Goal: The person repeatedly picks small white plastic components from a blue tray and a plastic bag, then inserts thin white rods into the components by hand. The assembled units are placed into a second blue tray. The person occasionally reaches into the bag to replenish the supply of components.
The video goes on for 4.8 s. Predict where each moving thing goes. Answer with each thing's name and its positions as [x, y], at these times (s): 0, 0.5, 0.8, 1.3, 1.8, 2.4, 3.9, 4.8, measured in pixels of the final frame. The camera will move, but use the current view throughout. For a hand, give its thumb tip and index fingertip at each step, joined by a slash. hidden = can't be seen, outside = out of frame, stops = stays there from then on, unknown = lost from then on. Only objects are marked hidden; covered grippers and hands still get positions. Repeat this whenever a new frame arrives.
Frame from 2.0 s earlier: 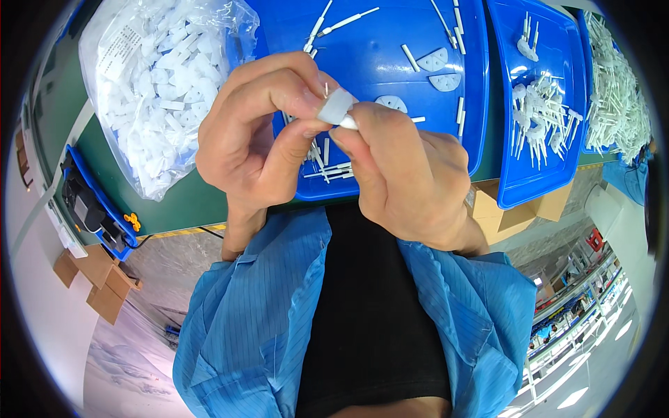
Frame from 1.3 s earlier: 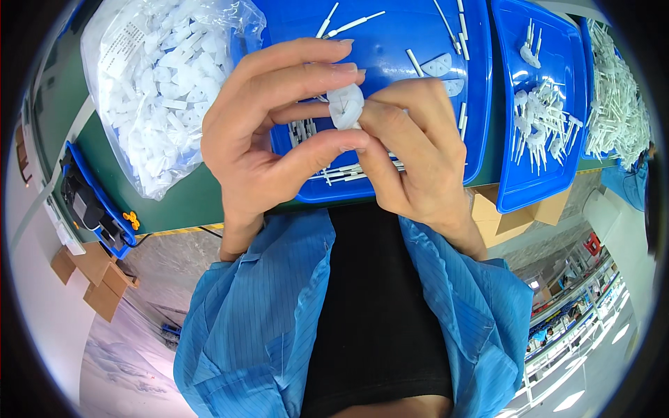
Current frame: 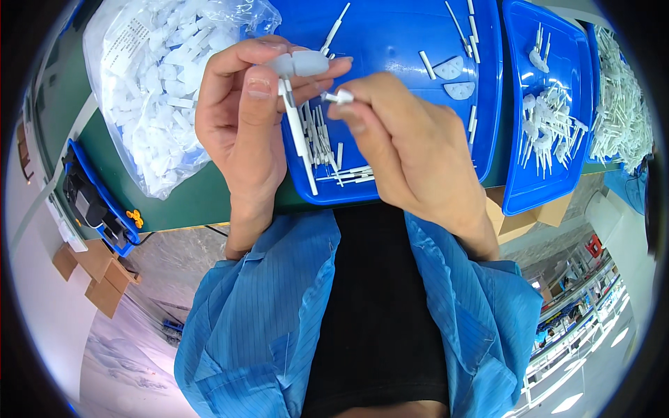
white semicircular plastic component: [298, 65] [312, 70] [311, 73] [316, 76] [324, 73] [338, 77] [358, 110] [348, 105]
thin white rod with wire tip: [298, 134] [312, 138] [305, 140] [311, 142] [324, 140] [339, 139] [364, 165] hidden
thin white rod with wire tip: [341, 97] [340, 106] [345, 107] [348, 110] [388, 111] [388, 124] [380, 129] [367, 122]
left hand: [252, 76]/[273, 47] [266, 84]/[288, 53] [263, 86]/[288, 53] [265, 86]/[293, 57] [287, 82]/[295, 56] [303, 96]/[310, 65] [362, 165]/[331, 81] [361, 151]/[309, 119]
right hand: [352, 107]/[344, 92] [346, 121]/[347, 113] [348, 121]/[351, 112] [354, 123]/[356, 110] [371, 110]/[377, 104] [364, 120]/[369, 115] [367, 132]/[368, 110] [358, 132]/[353, 102]

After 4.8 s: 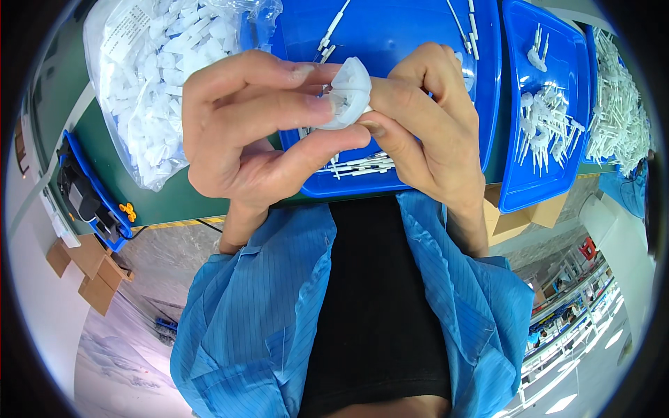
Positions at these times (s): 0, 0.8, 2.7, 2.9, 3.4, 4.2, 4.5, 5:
white semicircular plastic component: [348, 94] [283, 61] [416, 126] [393, 117] [374, 125] [369, 105] [381, 124] hidden
thin white rod with wire tip: [368, 109] [300, 141] hidden hidden hidden hidden hidden hidden
thin white rod with wire tip: [336, 22] [336, 22] [423, 137] [418, 123] hidden hidden hidden hidden
left hand: [360, 140]/[309, 105] [250, 86]/[249, 45] [404, 154]/[384, 84] [400, 140]/[404, 79] [380, 142]/[384, 136] [373, 124]/[373, 117] [396, 159]/[396, 126] [382, 110]/[397, 76]
right hand: [357, 122]/[353, 92] [363, 45]/[341, 20] [382, 134]/[407, 116] [404, 129]/[407, 110] [397, 132]/[382, 107] [408, 104]/[373, 97] [438, 117]/[397, 99] [505, 95]/[506, 62]

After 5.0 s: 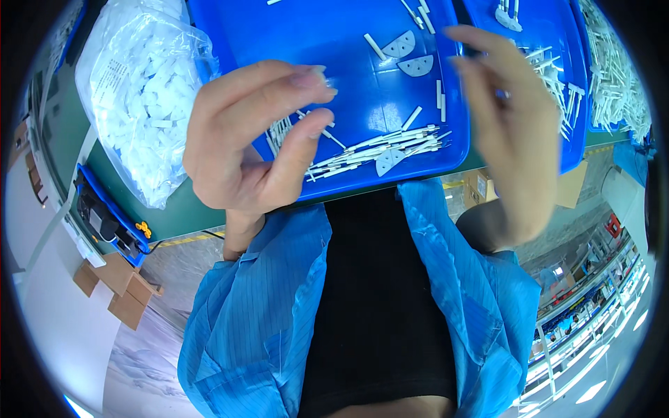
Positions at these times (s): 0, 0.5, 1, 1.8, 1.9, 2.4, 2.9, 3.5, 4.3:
white semicircular plastic component: [399, 44] [376, 45] [210, 114] [221, 92] [232, 87] [261, 79] [261, 105] [268, 143] [296, 129]
thin white rod with wire tip: hidden hidden hidden [303, 102] [308, 91] [285, 92] [268, 115] [278, 152] hidden
left hand: [303, 117]/[288, 86] [296, 104]/[274, 63] [185, 136]/[176, 110] [198, 112]/[187, 76] [213, 109]/[198, 78] [245, 107]/[217, 76] [256, 127]/[222, 110] [257, 167]/[230, 144] [302, 166]/[251, 149]
right hand: [461, 63]/[450, 25] [365, 74]/[382, 52] [295, 142]/[269, 127] [350, 117]/[332, 104] [350, 115]/[337, 103] [286, 113]/[285, 103] [271, 129]/[273, 125] [270, 164]/[280, 148] [306, 164]/[292, 141]

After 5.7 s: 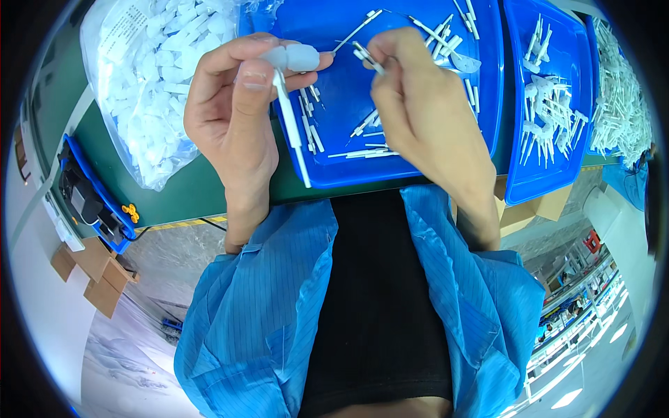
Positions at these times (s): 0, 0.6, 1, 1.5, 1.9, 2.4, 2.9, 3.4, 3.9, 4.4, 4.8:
white semicircular plastic component: [290, 57] [307, 60] [313, 58] [346, 30] [340, 25] [328, 29] [327, 29] [379, 41] [390, 41] [404, 44] [373, 92]
thin white rod with wire tip: [291, 125] [308, 128] [317, 127] hidden hidden hidden hidden hidden hidden [388, 71] [379, 154]
thin white rod with wire tip: [370, 60] [339, 94] [357, 82] [354, 52] [336, 42] [324, 46] [324, 46] [393, 58] [400, 59] [419, 64] [398, 108]
left hand: [251, 66]/[267, 39] [266, 66]/[276, 42] [284, 71]/[285, 48] [247, 316]/[196, 305] [184, 344]/[156, 324] [149, 354]/[142, 346] [129, 369]/[137, 380] [145, 80]/[226, 42] [160, 86]/[231, 60] [272, 96]/[273, 9] [385, 131]/[331, 65]
right hand: [384, 73]/[374, 53] [352, 101]/[340, 93] [363, 100]/[361, 94] [362, 75]/[365, 69] [354, 71]/[352, 72] [337, 74]/[351, 80] [336, 78]/[350, 81] [388, 70]/[389, 60] [395, 71]/[395, 61] [408, 76]/[394, 68] [375, 131]/[375, 111]

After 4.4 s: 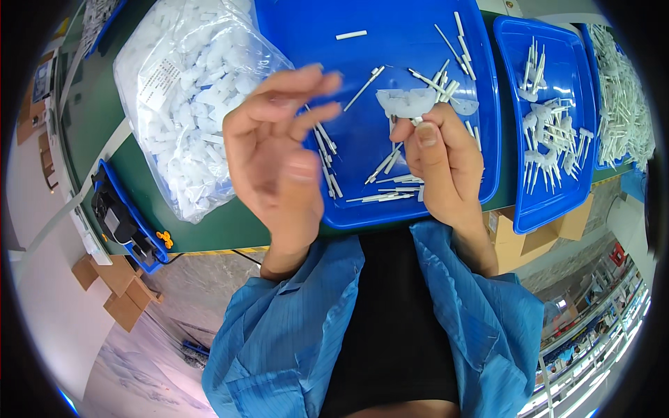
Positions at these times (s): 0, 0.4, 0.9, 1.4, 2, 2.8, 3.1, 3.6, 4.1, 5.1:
white semicircular plastic component: [406, 101] [375, 155] [358, 153] [374, 162] [388, 152] [385, 153] [380, 158] [379, 166] [328, 145] [356, 126]
thin white rod with wire tip: [393, 127] [381, 206] [373, 204] [374, 221] hidden hidden hidden hidden [344, 202] [348, 175]
thin white rod with wire tip: [417, 121] [392, 169] [399, 173] [382, 179] hidden hidden hidden hidden [362, 193] [361, 173]
left hand: [297, 169]/[292, 91] [386, 187]/[340, 140] [371, 195]/[320, 150] [379, 207]/[341, 165] [379, 189]/[358, 148] [389, 182]/[364, 151] [393, 178]/[368, 144] [388, 199]/[364, 186] [326, 175]/[300, 136] [346, 146]/[331, 117]
right hand: [410, 131]/[398, 124] [379, 186]/[378, 169] [370, 184]/[365, 169] [350, 186]/[364, 165] [389, 174]/[388, 157] [390, 179]/[386, 164] [388, 179]/[384, 163] [395, 187]/[385, 167] [392, 167]/[384, 157] [372, 156]/[374, 149]

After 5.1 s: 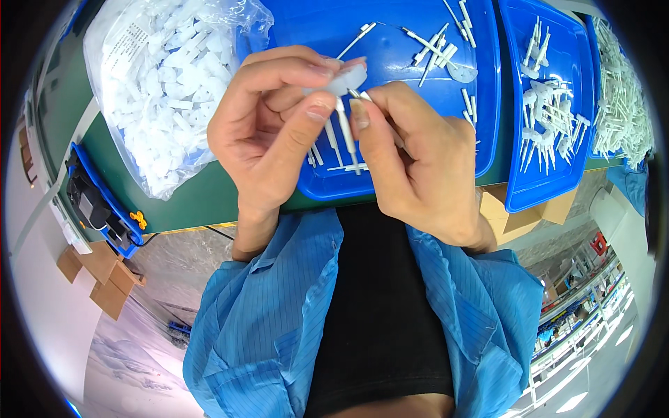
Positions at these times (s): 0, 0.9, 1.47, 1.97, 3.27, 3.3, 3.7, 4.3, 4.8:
white semicircular plastic component: [343, 79] [396, 144] [401, 135] [402, 138] hidden hidden hidden hidden hidden
white semicircular plastic component: [461, 73] [461, 73] [461, 73] [461, 73] hidden hidden [389, 47] [362, 90] [364, 67]
thin white rod with wire tip: [347, 134] [403, 192] hidden hidden hidden hidden hidden hidden hidden
thin white rod with wire tip: [380, 118] [398, 153] hidden hidden hidden hidden hidden hidden hidden
thin white rod with wire tip: hidden hidden hidden hidden hidden hidden [425, 120] [440, 96] [385, 95]
left hand: [329, 102]/[313, 69] [393, 172]/[370, 118] [404, 165]/[406, 113] [401, 164]/[398, 104] [454, 85]/[479, 70] [452, 86]/[477, 72] [392, 53]/[409, 41] [368, 98]/[366, 54] [348, 80]/[337, 37]
right hand: [359, 117]/[362, 109] [369, 158]/[391, 135] [407, 147]/[412, 124] [402, 149]/[409, 130] [607, 166]/[586, 144] [605, 163]/[587, 144] [449, 138]/[448, 124] [441, 96]/[446, 85] [390, 111]/[385, 95]

